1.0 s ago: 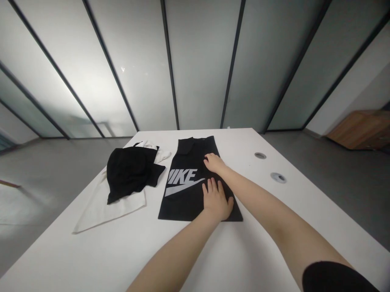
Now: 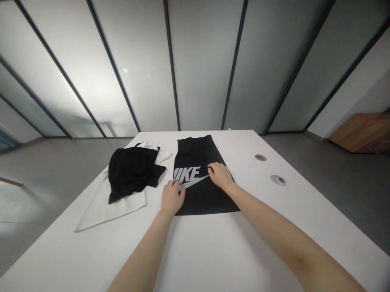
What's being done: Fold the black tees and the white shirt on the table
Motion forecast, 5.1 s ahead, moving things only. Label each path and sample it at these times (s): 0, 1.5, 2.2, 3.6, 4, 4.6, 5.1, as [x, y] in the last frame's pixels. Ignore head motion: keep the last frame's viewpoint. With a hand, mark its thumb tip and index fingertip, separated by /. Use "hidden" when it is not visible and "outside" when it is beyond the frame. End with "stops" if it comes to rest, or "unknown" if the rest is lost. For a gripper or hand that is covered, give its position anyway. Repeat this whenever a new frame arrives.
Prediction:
black Nike T-shirt: [199, 170] [215, 204] [217, 208] [216, 203] [213, 203] [213, 200] [213, 199]
left hand: [181, 189]/[181, 184] [180, 187]/[178, 178] [181, 178]/[182, 177] [171, 169]/[171, 171] [169, 161]/[167, 165] [190, 169]/[186, 166] [198, 174]/[188, 166]
right hand: [209, 169]/[208, 168] [201, 263]/[200, 255] outside/[204, 277] [244, 244]/[235, 247] [248, 248]/[237, 244] [252, 237]/[249, 232] [253, 240]/[255, 234]

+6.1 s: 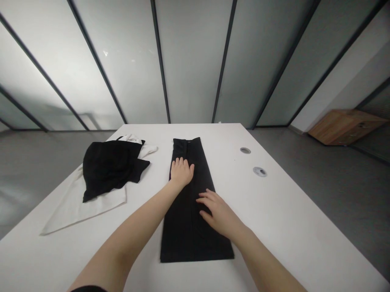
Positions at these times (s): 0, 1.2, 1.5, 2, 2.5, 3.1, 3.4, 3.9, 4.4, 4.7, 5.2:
black Nike T-shirt: [192, 191] [192, 191] [192, 189] [198, 200] [198, 200] [202, 190] [202, 188] [201, 190] [200, 190] [199, 192] [196, 204]
left hand: [192, 165]/[186, 159] [195, 174]/[193, 164] [199, 177]/[199, 167] [200, 189]/[201, 177] [189, 192]/[186, 178] [178, 189]/[175, 175] [162, 201]/[159, 185] [151, 212]/[153, 210] [143, 205]/[147, 207] [166, 206]/[171, 196] [166, 196]/[170, 196]
right hand: [202, 213]/[195, 202] [192, 224]/[184, 214] [185, 230]/[175, 228] [202, 194]/[200, 182] [191, 183]/[190, 175] [195, 174]/[196, 165] [197, 174]/[196, 167] [188, 189]/[192, 188] [185, 193]/[184, 189] [181, 194]/[179, 195] [173, 192]/[174, 196]

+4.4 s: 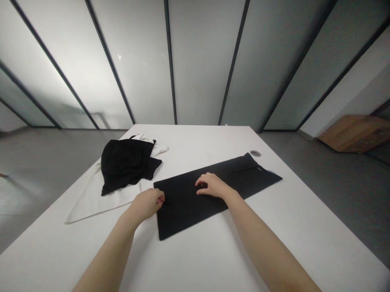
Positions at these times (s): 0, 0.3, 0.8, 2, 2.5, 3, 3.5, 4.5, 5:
black Nike T-shirt: [212, 190] [211, 192] [209, 203] [209, 203] [210, 202] [211, 202] [208, 197] [214, 190] [215, 187]
left hand: [157, 201]/[161, 204] [180, 203]/[184, 194] [180, 194]/[182, 194] [174, 191]/[167, 179] [182, 198]/[177, 184] [173, 191]/[164, 179] [186, 201]/[181, 183] [170, 189]/[161, 179] [185, 195]/[179, 181]
right hand: [197, 192]/[196, 188] [193, 193]/[191, 194] [186, 190]/[187, 194] [198, 178]/[200, 169] [192, 185]/[193, 174] [204, 177]/[204, 168] [186, 194]/[182, 182] [206, 175]/[204, 168] [203, 175]/[202, 168]

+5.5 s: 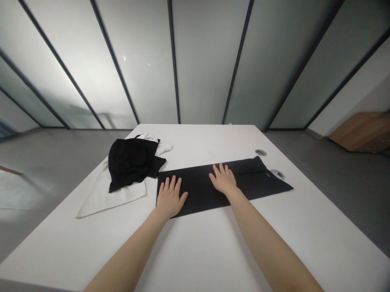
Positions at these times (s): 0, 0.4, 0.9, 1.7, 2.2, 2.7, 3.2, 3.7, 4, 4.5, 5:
black Nike T-shirt: [218, 185] [205, 201] [201, 208] [202, 208] [201, 209] [201, 208] [201, 209] [200, 209] [200, 208] [196, 200] [201, 199]
left hand: [185, 192]/[180, 179] [195, 191]/[192, 183] [205, 176]/[209, 171] [215, 189]/[213, 177] [214, 189]/[214, 177] [218, 191]/[218, 179] [226, 201]/[231, 190] [226, 200]/[224, 184] [228, 204]/[223, 184] [225, 183]/[215, 170] [213, 170]/[206, 160]
right hand: [211, 173]/[215, 165] [201, 187]/[205, 175] [207, 187]/[211, 176] [246, 173]/[254, 169] [257, 171]/[256, 171] [231, 177]/[234, 177] [240, 172]/[245, 168] [232, 175]/[243, 169] [234, 174]/[246, 169] [228, 170]/[230, 163] [223, 178]/[221, 168]

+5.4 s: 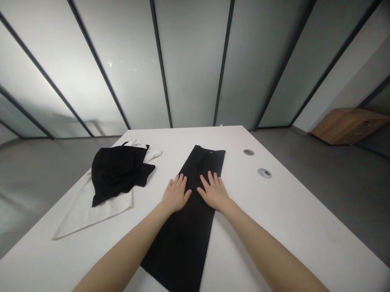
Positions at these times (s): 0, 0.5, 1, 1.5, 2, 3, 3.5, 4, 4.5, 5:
black Nike T-shirt: [189, 207] [193, 188] [191, 179] [190, 181] [190, 193] [195, 223] [194, 228] [194, 235] [193, 241] [193, 241]
left hand: [190, 190]/[186, 178] [187, 177]/[177, 169] [184, 168]/[177, 163] [189, 203]/[187, 187] [175, 189]/[179, 182] [185, 201]/[183, 201] [175, 192]/[184, 190] [180, 195]/[181, 189] [174, 193]/[173, 182] [171, 188]/[173, 187]
right hand: [198, 187]/[202, 175] [194, 173]/[194, 162] [192, 176]/[191, 169] [195, 218]/[195, 193] [201, 190]/[197, 184] [201, 191]/[203, 197] [204, 187]/[205, 198] [202, 190]/[200, 190] [206, 187]/[209, 180] [206, 187]/[209, 186]

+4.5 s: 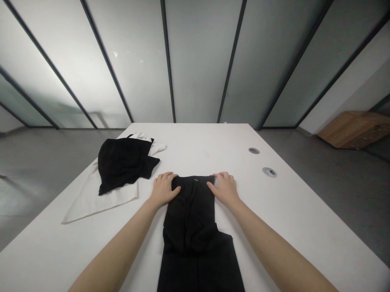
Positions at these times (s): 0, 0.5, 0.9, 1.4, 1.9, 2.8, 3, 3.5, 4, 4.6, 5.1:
black Nike T-shirt: [195, 233] [195, 233] [194, 232] [195, 220] [197, 171] [196, 175] [195, 166] [196, 178] [196, 200] [196, 209] [196, 207]
left hand: [178, 187]/[177, 176] [175, 181]/[177, 180] [174, 181]/[173, 183] [180, 163]/[177, 161] [172, 129]/[173, 137] [178, 143]/[178, 144] [176, 132]/[172, 125] [200, 191]/[194, 184] [195, 171]/[194, 164] [178, 158]/[180, 159] [177, 158]/[178, 155]
right hand: [209, 182]/[213, 175] [210, 182]/[212, 182] [209, 183]/[211, 186] [205, 168]/[208, 165] [220, 132]/[218, 138] [213, 152]/[211, 151] [213, 143]/[214, 132] [199, 194]/[197, 183] [195, 176]/[196, 166] [209, 161]/[206, 161] [208, 158]/[203, 158]

